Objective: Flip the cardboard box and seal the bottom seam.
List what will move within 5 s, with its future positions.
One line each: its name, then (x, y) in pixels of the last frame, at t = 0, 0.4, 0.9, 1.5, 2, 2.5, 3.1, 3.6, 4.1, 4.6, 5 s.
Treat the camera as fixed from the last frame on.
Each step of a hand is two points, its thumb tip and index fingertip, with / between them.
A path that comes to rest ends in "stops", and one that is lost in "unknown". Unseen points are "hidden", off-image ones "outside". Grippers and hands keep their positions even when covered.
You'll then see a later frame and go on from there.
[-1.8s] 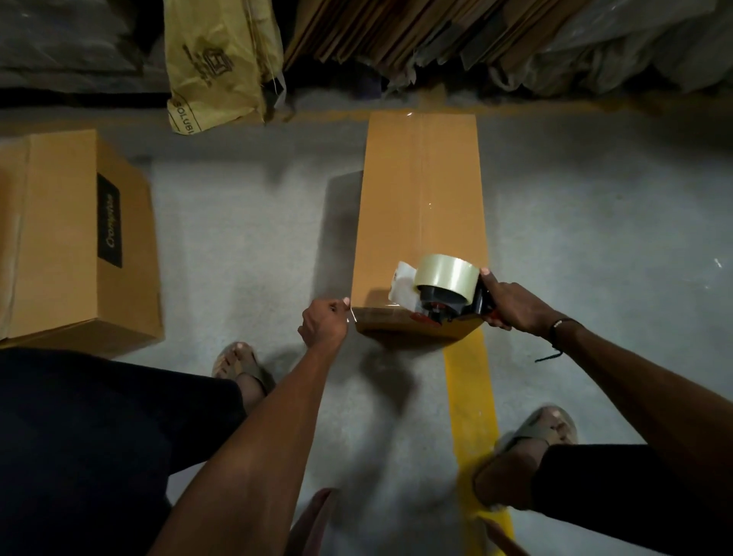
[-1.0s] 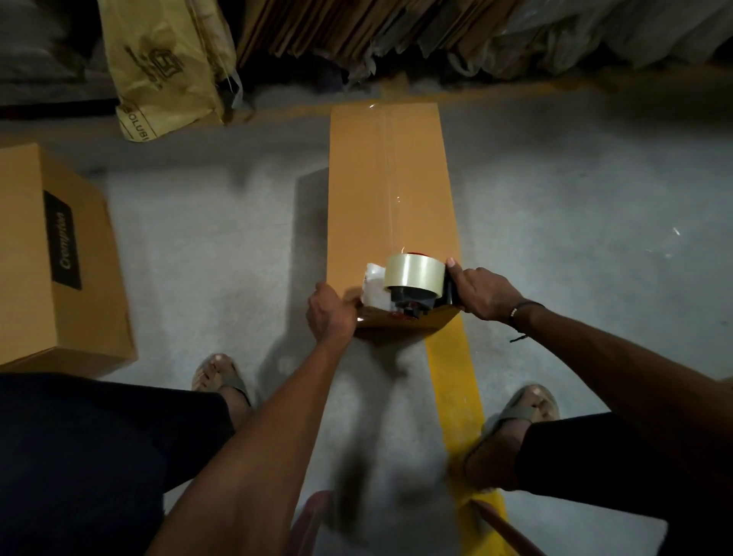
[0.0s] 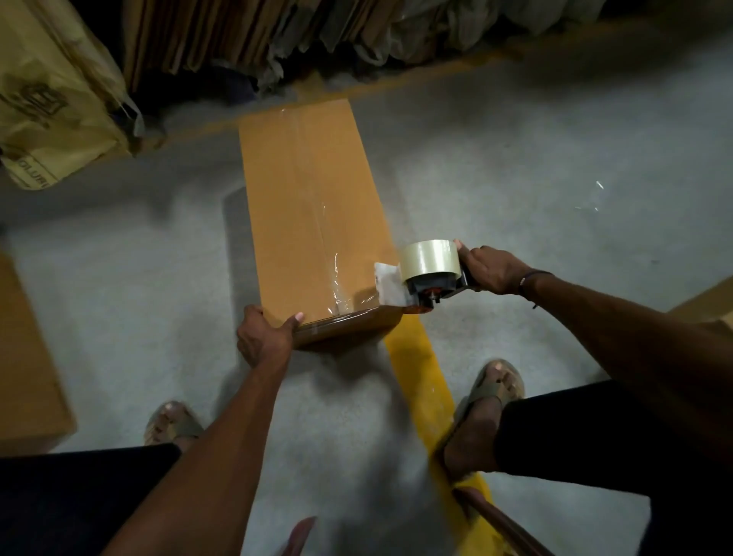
red handheld tape dispenser: (431, 276) (447, 276) (436, 277) (443, 275) (469, 254) (446, 282) (442, 299) (411, 316) stops
left hand: (303, 314)/(268, 317) (303, 314)/(267, 317) (412, 239)/(385, 273) (441, 260)/(414, 271) (422, 257)/(398, 277) (395, 292)/(391, 273) (392, 301)/(394, 277) (332, 317)/(331, 302) (313, 328)/(327, 300) (337, 316)/(330, 285) (291, 335)/(278, 297)
right hand: (453, 244)/(473, 287) (469, 245)/(487, 289) (448, 247)/(472, 285) (447, 245)/(470, 279) (487, 249)/(502, 284) (447, 319)/(456, 327) (445, 326)/(453, 324) (359, 308)/(355, 303) (355, 311)/(352, 300) (345, 312)/(347, 294) (385, 308)/(373, 285)

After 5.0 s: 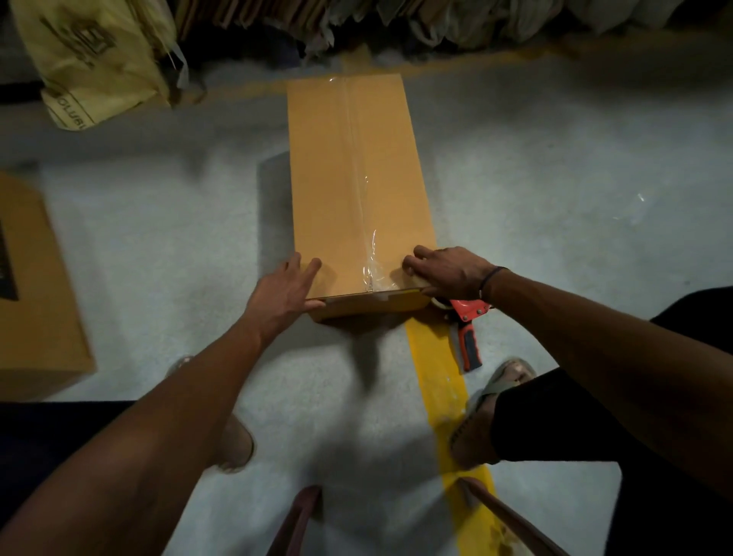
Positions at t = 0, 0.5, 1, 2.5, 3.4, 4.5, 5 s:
left hand: (322, 304)/(313, 266) (301, 306)/(311, 271) (292, 305)/(309, 273) (346, 286)/(294, 279) (356, 257)/(287, 260) (337, 244)/(289, 255) (346, 292)/(295, 261)
right hand: (420, 290)/(410, 266) (435, 284)/(414, 272) (443, 284)/(414, 270) (396, 278)/(438, 252) (376, 245)/(430, 240) (411, 236)/(435, 237) (400, 282)/(434, 251)

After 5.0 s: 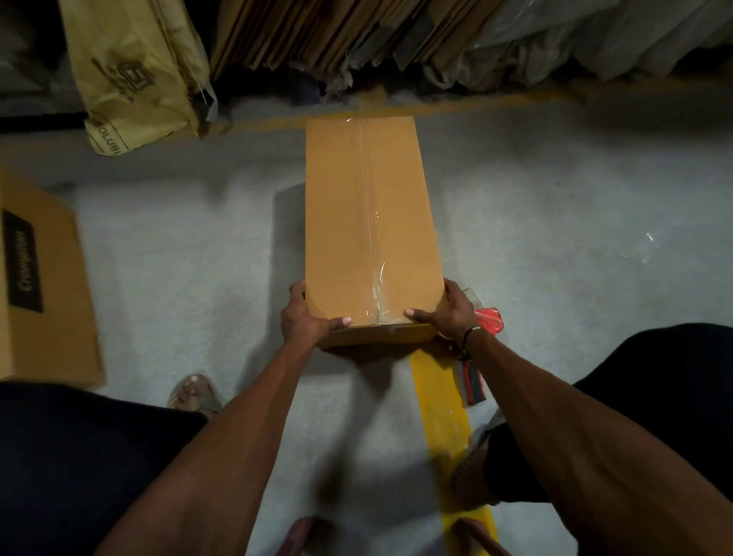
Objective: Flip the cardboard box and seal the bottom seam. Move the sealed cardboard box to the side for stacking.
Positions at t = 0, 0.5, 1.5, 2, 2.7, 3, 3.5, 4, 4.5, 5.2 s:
brown cardboard box with clear tape: (371, 221) (371, 221) (371, 221) (371, 221) (372, 221) (375, 169) outside hidden hidden outside
left hand: (351, 320)/(304, 286) (367, 324)/(306, 287) (367, 286)/(299, 272) (372, 259)/(301, 251) (339, 233)/(306, 213) (328, 200)/(292, 165) outside unknown
right hand: (405, 312)/(439, 283) (396, 317)/(438, 282) (382, 270)/(433, 263) (380, 261)/(433, 260) (411, 230)/(422, 213) (427, 197)/(447, 167) outside unknown

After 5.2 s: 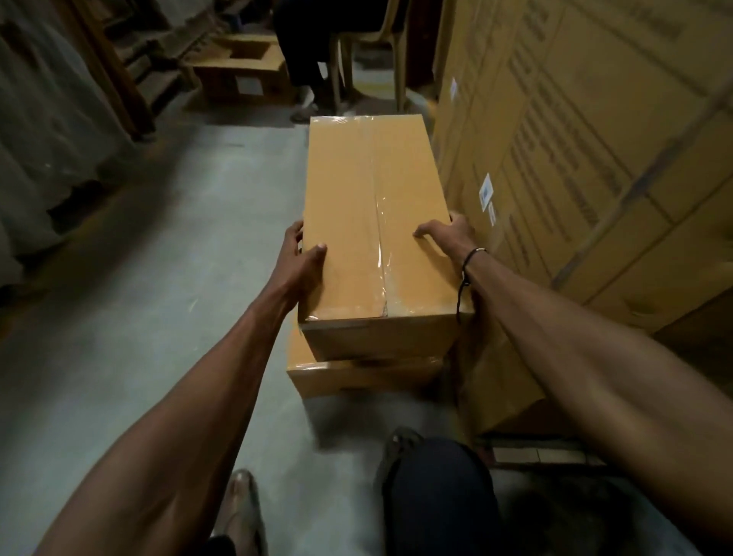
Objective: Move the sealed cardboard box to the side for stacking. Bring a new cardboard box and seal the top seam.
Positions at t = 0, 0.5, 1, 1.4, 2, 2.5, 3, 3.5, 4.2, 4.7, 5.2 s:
brown cardboard box with clear tape: (377, 224) (384, 241) (384, 243) (381, 251) stops
left hand: (323, 244)/(303, 223) (337, 257)/(316, 240) (339, 261)/(314, 245) (277, 256)/(258, 245) unknown
right hand: (413, 227)/(433, 220) (414, 242)/(430, 238) (415, 249)/(449, 223) (365, 240)/(386, 210) unknown

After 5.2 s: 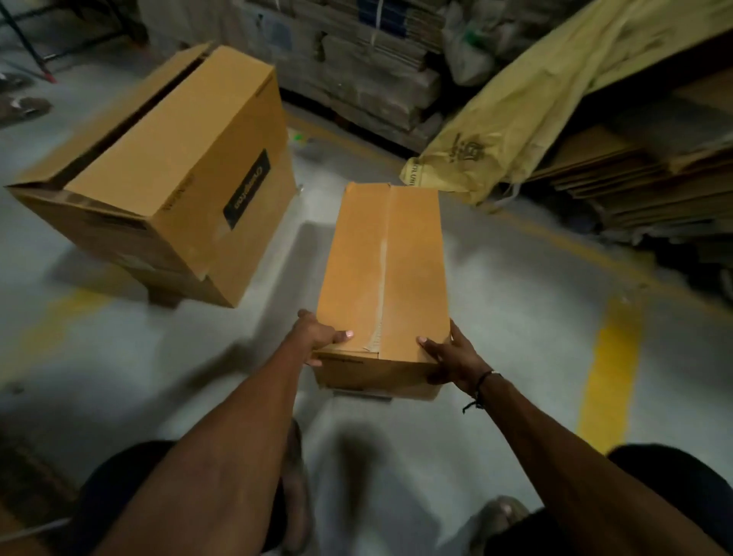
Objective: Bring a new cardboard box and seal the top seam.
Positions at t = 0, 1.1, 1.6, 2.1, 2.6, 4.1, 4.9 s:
red handheld tape dispenser: (616, 534) (616, 534) (616, 534) (616, 534) (616, 534) (616, 534) (660, 548)
brown Crompton cardboard box with untaped flaps: (385, 281) (625, 377) (584, 387) (574, 384) (557, 379) (571, 388) (566, 404)
left hand: (351, 333)/(305, 315) (544, 439)/(491, 391) (519, 441)/(481, 407) (540, 416)/(500, 355) (550, 423)/(486, 372) (520, 367)/(478, 322) (654, 456)/(653, 416)
right hand: (418, 339)/(437, 319) (663, 496)/(688, 465) (608, 492)/(630, 469) (589, 471)/(615, 464) (617, 469)/(648, 461) (634, 422)/(648, 409) (656, 534)/(627, 526)

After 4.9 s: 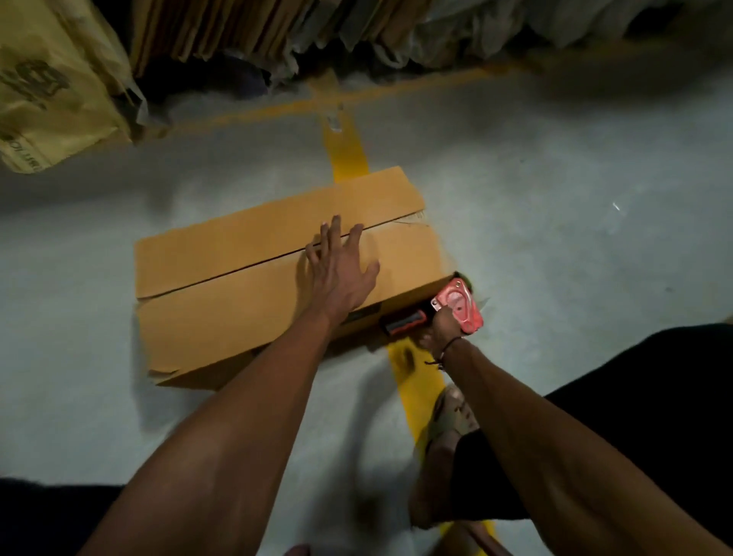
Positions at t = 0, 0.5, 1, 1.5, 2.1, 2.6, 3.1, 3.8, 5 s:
red handheld tape dispenser: (455, 307) (466, 307) (505, 225) (299, 219) (161, 273) (158, 295) (141, 260) (205, 235) (221, 258)
left hand: (378, 262)/(359, 228) (396, 268)/(383, 234) (356, 245)/(353, 221) (193, 285)/(218, 292) (109, 385)/(139, 354) (103, 384)/(112, 367) (89, 329)/(59, 313) (89, 294)/(55, 304) (150, 313)/(133, 322)
right hand: (439, 305)/(428, 315) (455, 292)/(420, 297) (526, 236)/(476, 246) (374, 216)/(333, 319) (195, 259)/(215, 381) (175, 289)/(197, 402) (146, 223)/(187, 311) (201, 200)/(254, 256) (222, 226)/(260, 263)

